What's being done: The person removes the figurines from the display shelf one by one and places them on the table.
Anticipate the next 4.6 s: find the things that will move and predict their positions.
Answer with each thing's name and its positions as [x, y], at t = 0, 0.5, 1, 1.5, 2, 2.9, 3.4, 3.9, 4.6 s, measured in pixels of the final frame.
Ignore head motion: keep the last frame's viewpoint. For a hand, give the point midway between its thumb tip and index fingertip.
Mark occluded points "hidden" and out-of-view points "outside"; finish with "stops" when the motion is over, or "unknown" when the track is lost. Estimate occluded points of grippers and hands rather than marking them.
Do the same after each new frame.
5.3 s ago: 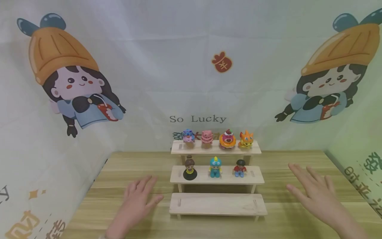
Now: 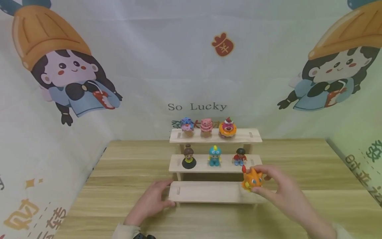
orange dragon figurine: [252, 180] [249, 204] [249, 219] stops
right hand: [241, 175] [238, 197] [237, 212] [239, 215] [239, 214] [238, 213] [246, 202] [254, 182] [250, 156]

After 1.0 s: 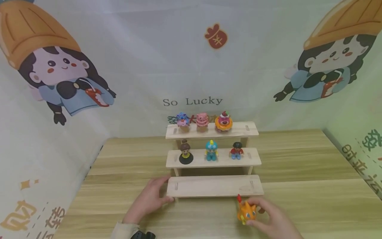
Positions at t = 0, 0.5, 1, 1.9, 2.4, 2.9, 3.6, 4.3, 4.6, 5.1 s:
right hand: [235, 206] [237, 208] [237, 207] [237, 206] [244, 195] [251, 175] [247, 149] [242, 131] [238, 126] [227, 120]

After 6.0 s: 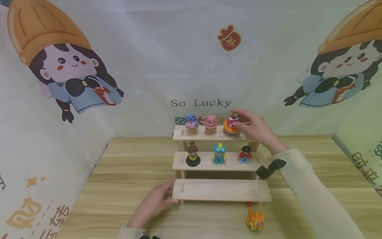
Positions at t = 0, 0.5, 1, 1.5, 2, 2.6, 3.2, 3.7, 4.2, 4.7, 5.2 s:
pink bear figurine in orange pastry: [232, 125] [233, 125] [236, 123] [241, 130] [244, 156] [237, 180] [231, 205] [228, 215] [228, 219] stops
right hand: [225, 118] [225, 118] [227, 117] [232, 123] [234, 148] [228, 172] [221, 195] [220, 204] [220, 209] stops

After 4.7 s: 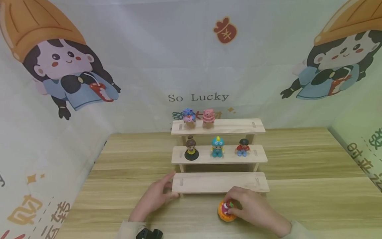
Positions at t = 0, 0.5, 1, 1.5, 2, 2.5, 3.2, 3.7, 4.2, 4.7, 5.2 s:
right hand: [218, 201] [218, 201] [219, 193] [223, 182] [221, 165] [220, 145] [214, 121] [207, 115] [201, 116] stops

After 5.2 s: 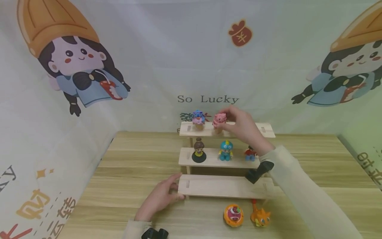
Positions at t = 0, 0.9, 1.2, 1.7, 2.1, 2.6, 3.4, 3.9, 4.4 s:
pink pig ice cream figurine: [219, 121] [214, 150] [213, 166] [210, 189] [210, 202] [209, 215] stops
right hand: [211, 120] [207, 146] [204, 163] [201, 184] [202, 198] [201, 209] [201, 211] [203, 210] [203, 206]

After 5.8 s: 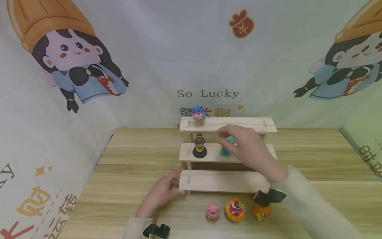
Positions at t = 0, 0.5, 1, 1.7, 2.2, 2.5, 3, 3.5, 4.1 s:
blue ice cream figurine: [199, 114] [199, 114] [199, 114] [199, 114] [199, 113] [199, 114] [197, 125] [193, 139] [191, 171]
right hand: [211, 137] [207, 123] [200, 116] [192, 110] [191, 111] [192, 111] [190, 122] [186, 136] [185, 167]

